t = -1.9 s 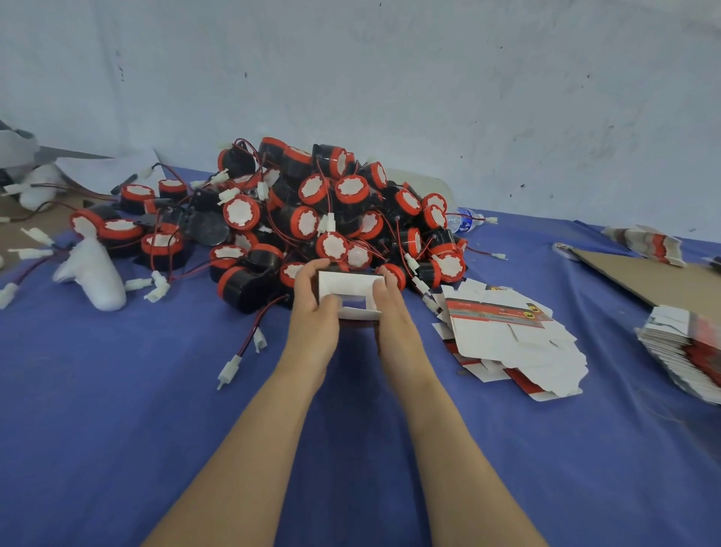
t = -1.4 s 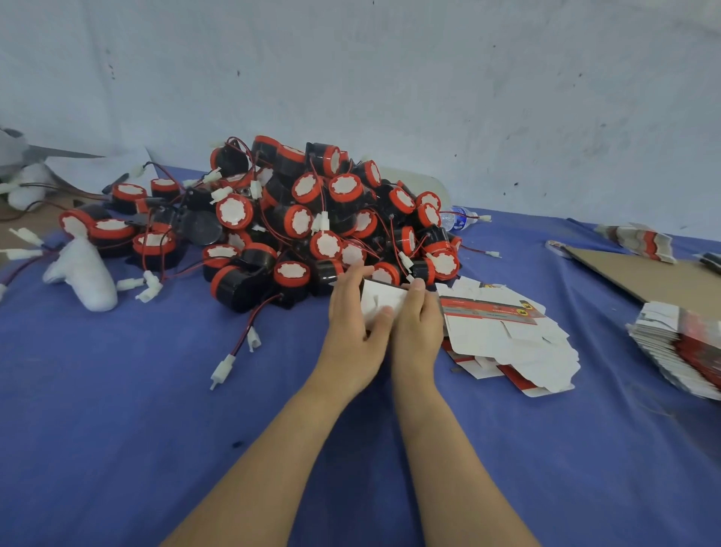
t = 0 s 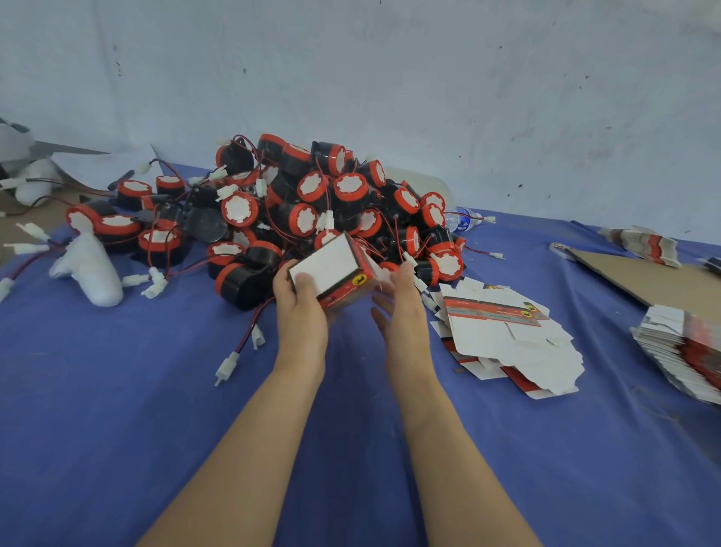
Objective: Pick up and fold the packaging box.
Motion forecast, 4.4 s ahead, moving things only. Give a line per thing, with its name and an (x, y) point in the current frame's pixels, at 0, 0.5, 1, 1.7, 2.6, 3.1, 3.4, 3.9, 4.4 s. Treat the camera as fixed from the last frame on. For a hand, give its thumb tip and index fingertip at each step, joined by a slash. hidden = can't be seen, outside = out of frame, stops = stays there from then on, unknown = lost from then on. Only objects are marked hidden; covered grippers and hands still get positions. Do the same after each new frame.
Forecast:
red and white packaging box: (336, 272) (339, 276) (346, 289) (376, 281) (342, 287) (346, 294) (358, 300) (274, 243) (236, 238)
left hand: (302, 272)/(298, 253) (297, 264)/(342, 267) (335, 268)/(347, 270) (356, 270)/(338, 251) (335, 260)/(330, 256) (336, 263)/(342, 263) (346, 261)/(365, 265) (216, 239)/(262, 219) (190, 244)/(237, 236)
right hand: (394, 264)/(373, 264) (320, 300)/(328, 278) (379, 287)/(362, 276) (397, 284)/(368, 299) (394, 276)/(357, 305) (403, 271)/(386, 281) (398, 283)/(380, 302) (407, 282)/(393, 281) (311, 312)/(313, 329)

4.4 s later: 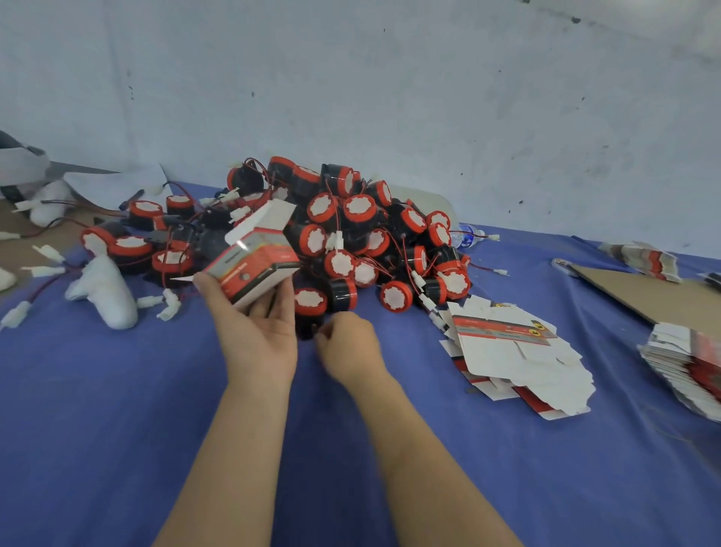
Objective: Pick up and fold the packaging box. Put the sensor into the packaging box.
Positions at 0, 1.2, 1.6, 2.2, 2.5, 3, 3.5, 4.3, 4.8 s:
red and white packaging box: (252, 262) (366, 324) (366, 325) (382, 339) (391, 343) (385, 342) (374, 336) stops
black and red wired sensor: (310, 307) (383, 326) (375, 331) (375, 340) (381, 346) (380, 345) (368, 341) stops
left hand: (209, 269)/(253, 260) (382, 353)/(370, 337) (380, 353)/(372, 339) (380, 337)/(360, 319) (387, 342)/(371, 324) (385, 339)/(364, 324) (374, 334)/(348, 325) (382, 337)/(360, 321) (380, 336)/(360, 323)
right hand: (323, 333)/(326, 350) (363, 323)/(379, 290) (358, 324)/(381, 306) (464, 307)/(483, 320) (453, 305)/(480, 297) (412, 292)/(413, 291) (414, 311)/(401, 296) (397, 323)/(387, 309) (404, 318)/(404, 324)

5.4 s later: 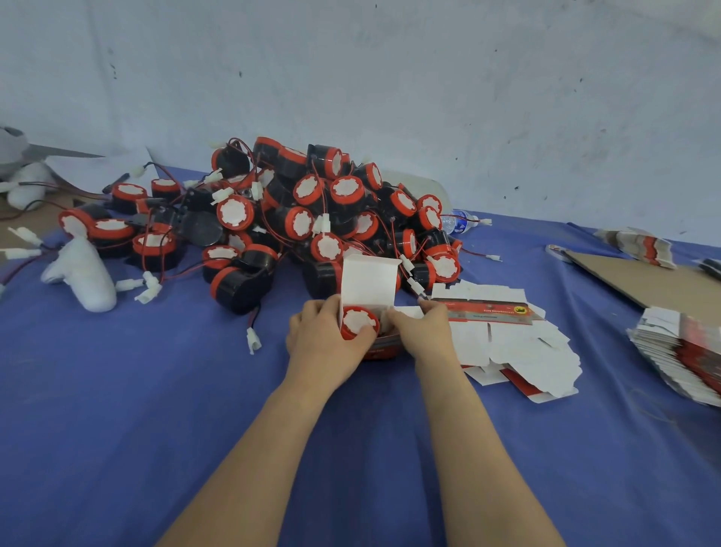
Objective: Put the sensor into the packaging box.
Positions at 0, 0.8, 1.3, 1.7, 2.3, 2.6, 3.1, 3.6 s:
red and white packaging box: (370, 316) (370, 318) (371, 319) (364, 315) (363, 329) stops
left hand: (367, 319)/(346, 296) (371, 317)/(350, 294) (370, 318)/(351, 284) (325, 276)/(341, 275) (326, 301)/(351, 305) (361, 318)/(358, 297) (372, 330)/(366, 308) (356, 321)/(379, 302)
right hand: (385, 313)/(415, 301) (388, 318)/(406, 305) (395, 307)/(400, 296) (384, 307)/(384, 291) (381, 316)/(374, 306) (376, 325)/(366, 300) (383, 308)/(366, 306) (385, 305)/(368, 298)

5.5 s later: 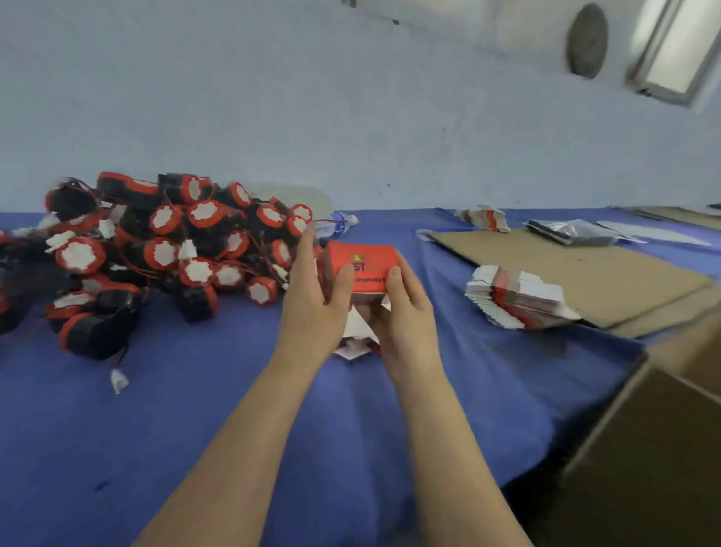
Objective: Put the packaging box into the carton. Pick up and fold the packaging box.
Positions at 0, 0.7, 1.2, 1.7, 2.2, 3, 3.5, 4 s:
red and white packaging box: (356, 323) (356, 323) (349, 309) (329, 261) (199, 301) (275, 295) (245, 308) (235, 312)
left hand: (349, 261)/(319, 217) outside (321, 301)/(327, 309) (282, 288)/(289, 268) (171, 281)/(135, 289) (220, 310)/(214, 267) (196, 301)/(190, 289) (187, 314)/(177, 280)

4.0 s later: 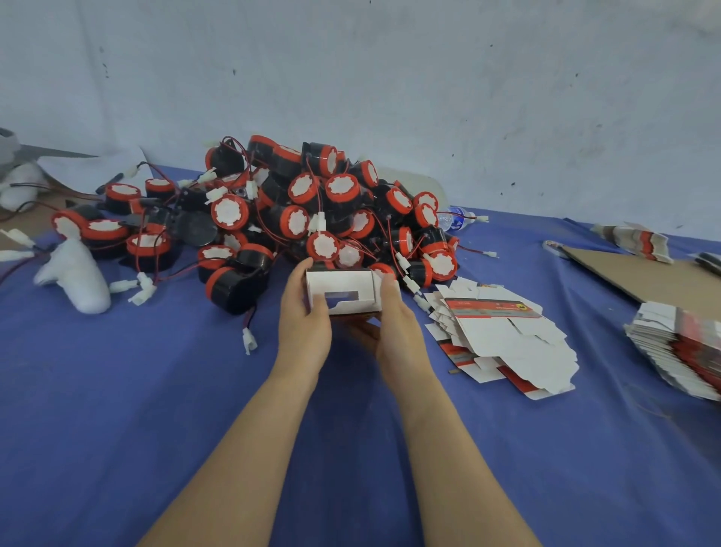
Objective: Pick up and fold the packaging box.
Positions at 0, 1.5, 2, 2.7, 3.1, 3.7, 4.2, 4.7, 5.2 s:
red and white packaging box: (346, 293) (373, 291) (349, 295) (339, 276) (348, 276) (377, 281) (349, 294) (365, 304) (361, 305)
left hand: (316, 288)/(314, 251) (398, 299)/(383, 291) (340, 297)/(310, 244) (303, 268)/(305, 252) (316, 271)/(328, 262) (329, 265)/(341, 268) (336, 285)/(325, 279) (339, 298)/(346, 273) (333, 287)/(340, 260)
right hand: (375, 280)/(349, 285) (373, 298)/(365, 280) (354, 304)/(363, 264) (347, 287)/(376, 254) (365, 277)/(381, 252) (347, 308)/(339, 241) (359, 300)/(359, 256) (367, 320)/(366, 295) (408, 261)/(380, 270)

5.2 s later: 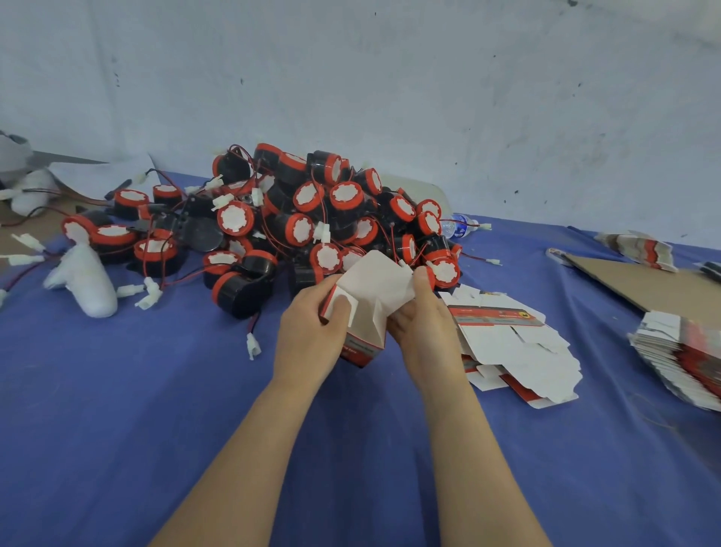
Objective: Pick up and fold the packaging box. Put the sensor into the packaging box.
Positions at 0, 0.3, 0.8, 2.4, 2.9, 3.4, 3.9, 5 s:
red and white packaging box: (364, 311) (358, 317) (370, 313) (266, 254) (337, 302) (353, 312) (387, 331) (337, 291)
black and red wired sensor: (239, 294) (239, 294) (239, 294) (460, 215) (359, 298) (345, 327) (368, 337) (322, 299)
left hand: (337, 293)/(343, 267) (328, 295)/(338, 277) (363, 302)/(355, 275) (214, 264)/(231, 247) (310, 290)/(337, 296) (359, 318)/(339, 302) (379, 326)/(376, 298) (314, 280)/(308, 285)
right hand: (411, 268)/(383, 277) (392, 285)/(382, 280) (395, 276)/(417, 270) (471, 201)/(454, 196) (333, 299)/(368, 270) (377, 307)/(364, 312) (465, 275)/(478, 269) (398, 276)/(387, 275)

